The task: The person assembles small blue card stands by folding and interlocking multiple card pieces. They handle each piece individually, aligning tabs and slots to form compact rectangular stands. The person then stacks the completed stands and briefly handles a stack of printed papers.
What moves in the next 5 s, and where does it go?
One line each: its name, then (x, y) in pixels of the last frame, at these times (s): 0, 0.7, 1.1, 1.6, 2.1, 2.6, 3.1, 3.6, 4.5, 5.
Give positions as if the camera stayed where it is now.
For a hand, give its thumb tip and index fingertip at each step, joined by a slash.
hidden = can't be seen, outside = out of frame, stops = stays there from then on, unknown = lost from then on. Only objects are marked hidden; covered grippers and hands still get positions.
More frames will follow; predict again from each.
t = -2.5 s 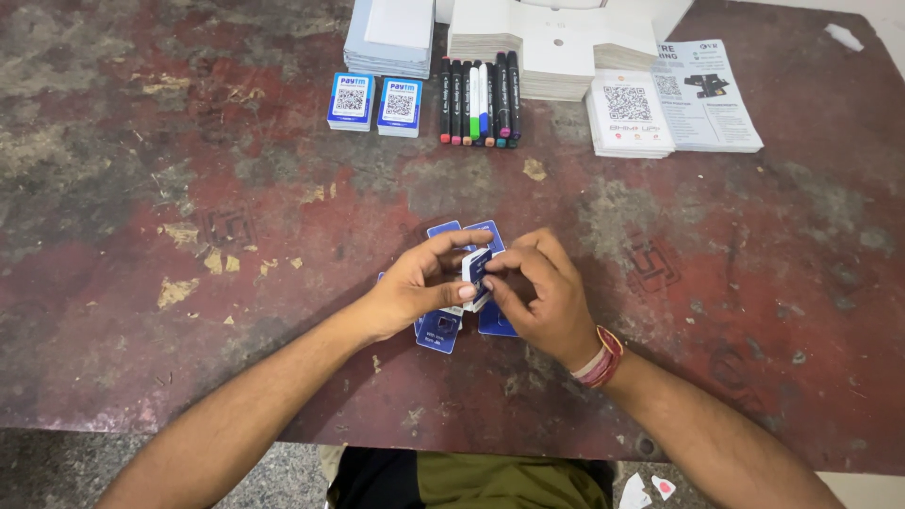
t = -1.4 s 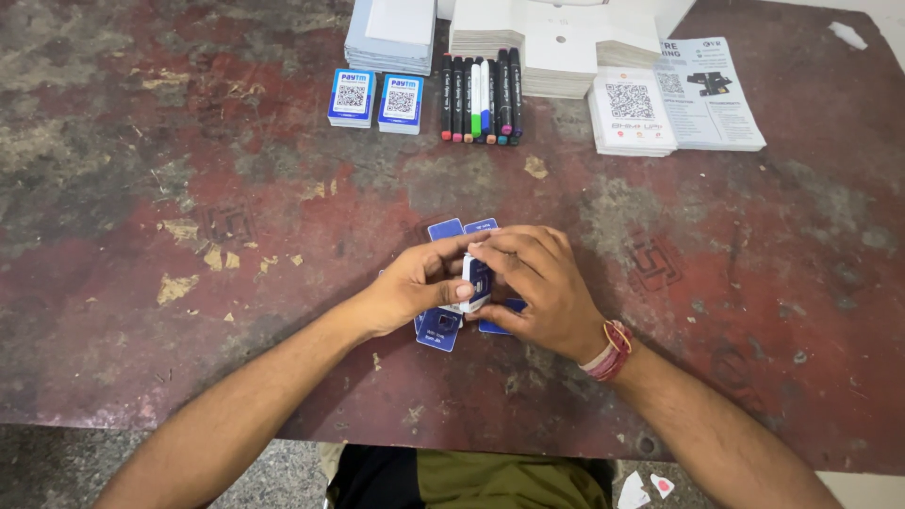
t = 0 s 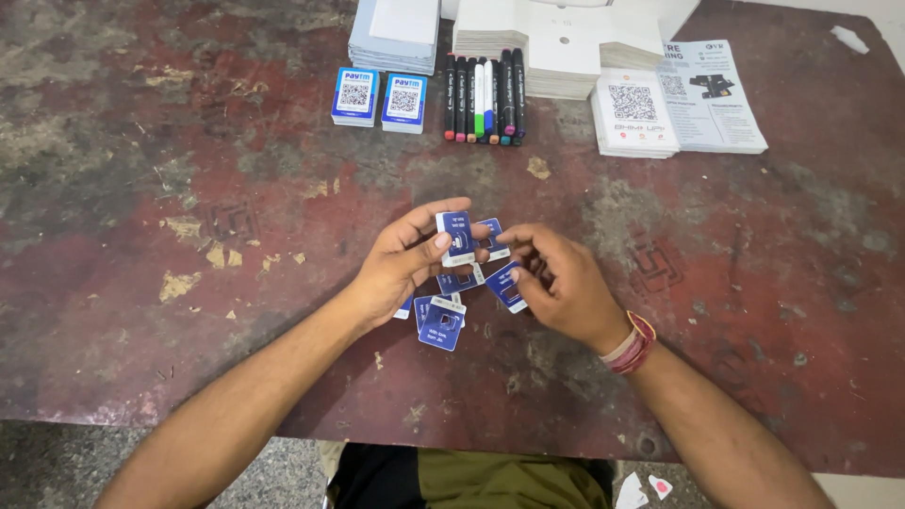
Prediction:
stack of small blue cards: (455, 238) (472, 263) (475, 276) (479, 278) (479, 276) (434, 214) (443, 222) (443, 222) (441, 221) (450, 228)
small blue card: (509, 287) (492, 267) (484, 272) (484, 276) (482, 274) hidden hidden hidden hidden hidden
small blue card: (443, 324) (443, 324) (443, 324) (443, 324) (443, 324) (443, 324) (442, 323) (444, 324) (460, 280) (487, 248)
left hand: (444, 234)/(465, 202) (466, 263)/(489, 228) (470, 271)/(495, 237) (472, 275)/(499, 238) (472, 280)/(496, 235) (424, 213)/(434, 182) (435, 222)/(444, 188) (436, 221)/(446, 188) (433, 222)/(446, 186) (447, 236)/(461, 200)
right hand: (516, 271)/(505, 239) (507, 270)/(508, 246) (498, 271)/(502, 250) (493, 283)/(495, 252) (477, 312)/(488, 246) (458, 335)/(469, 279) (454, 351)/(453, 304) (458, 351)/(447, 291) (493, 290)/(479, 274) (511, 261)/(507, 248)

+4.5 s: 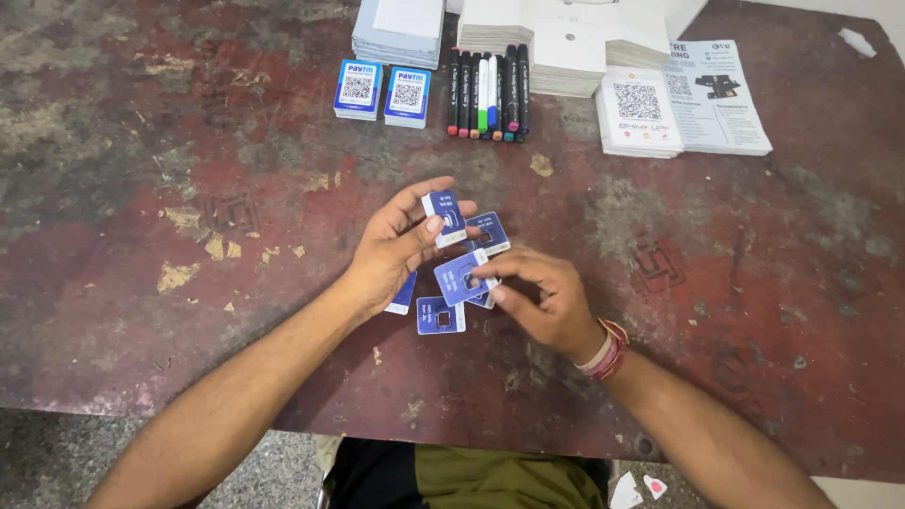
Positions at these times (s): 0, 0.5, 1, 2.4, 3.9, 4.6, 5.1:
stack of small blue cards: (444, 218) (453, 225) (465, 246) (446, 219) (458, 246) (457, 247) (469, 253)
small blue card: (462, 277) (490, 246) (488, 243) hidden hidden hidden hidden
small blue card: (482, 298) (482, 298) (482, 298) (477, 285) (486, 241) (477, 247) (475, 250)
left hand: (436, 219)/(450, 183) (450, 233)/(464, 197) (466, 253)/(478, 212) (437, 220)/(450, 185) (464, 256)/(473, 210) (460, 253)/(475, 209) (464, 257)/(483, 217)
right hand: (495, 289)/(482, 272) (514, 260)/(510, 247) (508, 260)/(513, 251) (479, 296)/(489, 259) (511, 253)/(514, 238) (490, 278)/(492, 242) (484, 280)/(491, 250)

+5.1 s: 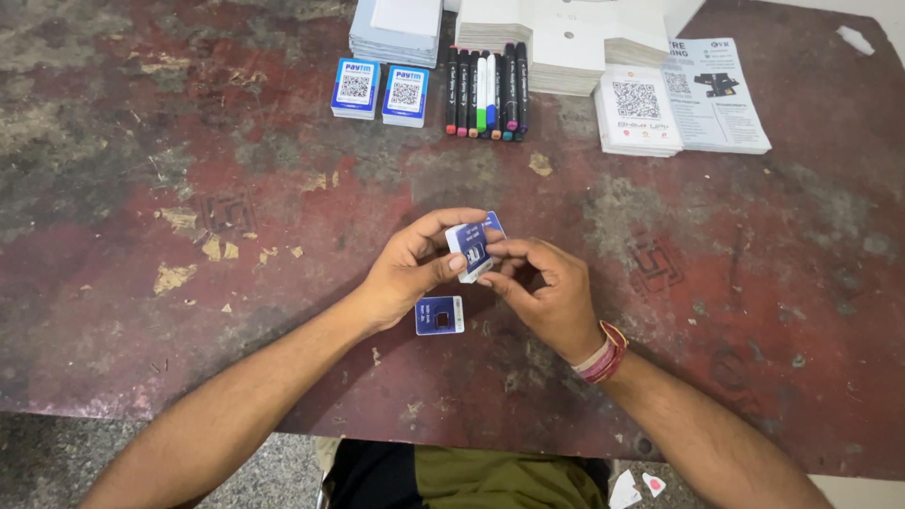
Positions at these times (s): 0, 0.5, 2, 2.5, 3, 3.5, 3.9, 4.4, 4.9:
stack of small blue cards: (468, 252) (444, 218) (443, 218) (449, 238) (458, 244) (464, 248) (402, 183) (420, 199) (424, 205)
small blue card: (438, 314) (438, 317) (476, 251) (475, 240) (472, 243) (470, 245) hidden hidden hidden
small blue card: (403, 297) (403, 297) (403, 297) hidden hidden hidden (389, 289) (447, 310) (447, 310)
left hand: (464, 256)/(482, 215) (434, 220)/(448, 180) (443, 231)/(455, 188) (454, 248)/(467, 200) (459, 253)/(472, 205) (464, 257)/(477, 209) (394, 187)/(395, 142) (413, 203)/(419, 160) (418, 207)/(426, 166)
right hand: (484, 279)/(490, 249) (450, 344)/(451, 293) (508, 267)/(501, 246) (503, 262)/(498, 242) (495, 265)/(491, 244) (488, 271)/(485, 252) (421, 376)/(398, 309) (447, 345)/(449, 278) (456, 339)/(446, 291)

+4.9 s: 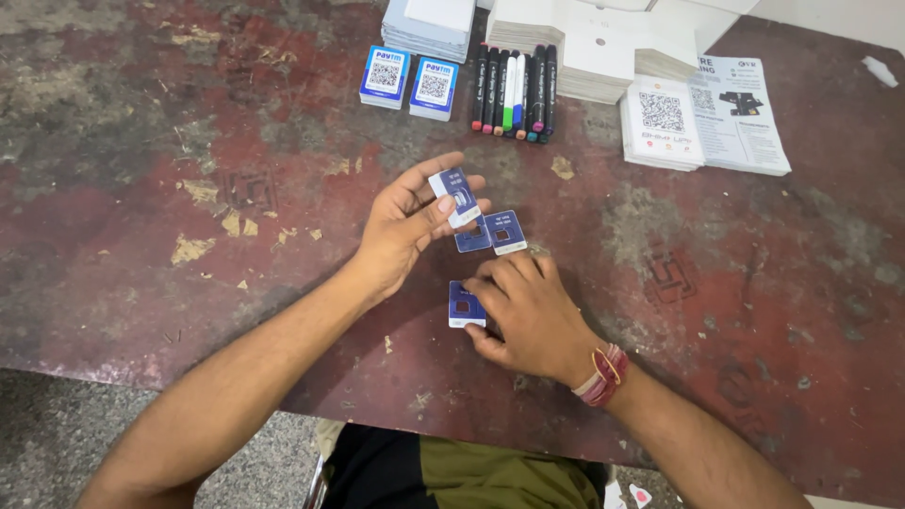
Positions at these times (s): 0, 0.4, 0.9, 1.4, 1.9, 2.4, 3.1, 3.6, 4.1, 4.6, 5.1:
stack of small blue cards: (454, 197) (457, 203) (462, 209) (473, 220) (487, 242) (488, 244) (466, 209) (468, 212) stops
small blue card: (467, 304) (463, 299) (468, 285) (516, 256) (515, 240) (498, 241) hidden hidden hidden hidden hidden
small blue card: (505, 232) (505, 232) (505, 232) (505, 232) (505, 232) (505, 232) (510, 235) (511, 240) (509, 248) (513, 235) (527, 223)
left hand: (449, 198)/(458, 159) (451, 202)/(461, 163) (456, 209)/(469, 172) (468, 220)/(483, 184) (483, 244)/(501, 207) (485, 243)/(505, 206) (462, 211)/(469, 173) (466, 214)/(472, 175) (465, 215)/(472, 177) (468, 217)/(474, 180) (470, 221)/(477, 183)
right hand: (473, 333)/(468, 284) (477, 317)/(460, 281) (494, 307)/(472, 275) (539, 263)/(543, 253) (540, 259)/(550, 250) (506, 273)/(511, 259) (504, 265)/(521, 214) (504, 265)/(521, 232) (522, 255)/(521, 214) (522, 249)/(522, 234) (539, 238)/(536, 207)

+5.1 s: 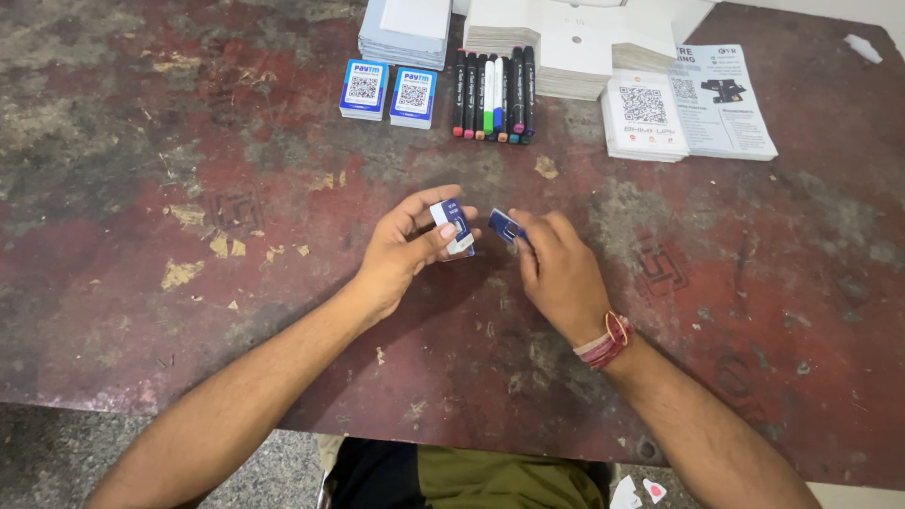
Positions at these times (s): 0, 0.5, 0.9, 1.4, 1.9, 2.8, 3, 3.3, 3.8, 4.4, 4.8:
stack of small blue cards: (451, 225) (465, 239) (464, 243) (468, 241) (431, 203) (437, 209) (438, 210) (437, 211) (440, 215) (469, 248) (471, 248)
small blue card: (506, 226) (494, 241) (475, 240) hidden hidden hidden hidden hidden hidden hidden hidden
small blue card: (460, 250) hidden hidden hidden (468, 264) (467, 262) (469, 264) (469, 257) (499, 242) (484, 246) hidden
left hand: (450, 228)/(455, 190) (463, 244)/(472, 203) (465, 248)/(474, 207) (465, 250)/(476, 202) (424, 204)/(430, 168) (433, 211)/(440, 174) (433, 211)/(439, 175) (431, 211)/(439, 175) (439, 218)/(444, 178) (472, 259)/(482, 211) (474, 265)/(482, 211)
right hand: (520, 241)/(514, 210) (506, 252)/(513, 243) (484, 272)/(489, 247) (476, 287)/(482, 237) (459, 306)/(473, 256) (487, 280)/(476, 231) (476, 289)/(478, 238) (483, 275)/(481, 245) (522, 239)/(520, 216) (501, 256)/(500, 232) (489, 266)/(492, 234)

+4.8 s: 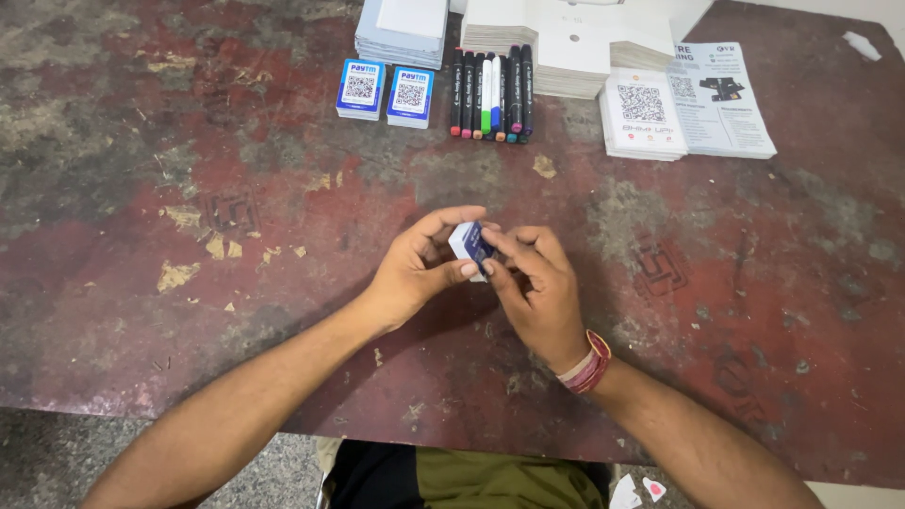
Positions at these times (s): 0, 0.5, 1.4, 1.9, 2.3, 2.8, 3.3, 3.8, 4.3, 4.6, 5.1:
stack of small blue cards: (470, 249) (485, 238) (475, 244) (476, 242) (470, 244) (481, 246) (478, 247) (483, 241) (460, 249) stops
left hand: (473, 267)/(481, 212) (468, 273)/(476, 203) (458, 257)/(458, 219) (453, 255)/(454, 239) (454, 253)/(448, 246) (464, 261)/(473, 236) (464, 264)/(468, 231) (467, 266)/(463, 238) (438, 268)/(440, 251) (441, 270)/(440, 255) (446, 263)/(443, 255)
right hand: (488, 268)/(491, 235) (503, 248)/(510, 216) (492, 256)/(498, 225) (495, 251)/(493, 223) (497, 257)/(481, 239) (491, 267)/(487, 235) (485, 273)/(479, 225) (492, 257)/(503, 205) (486, 264)/(465, 227) (490, 260)/(466, 233) (502, 258)/(472, 234)

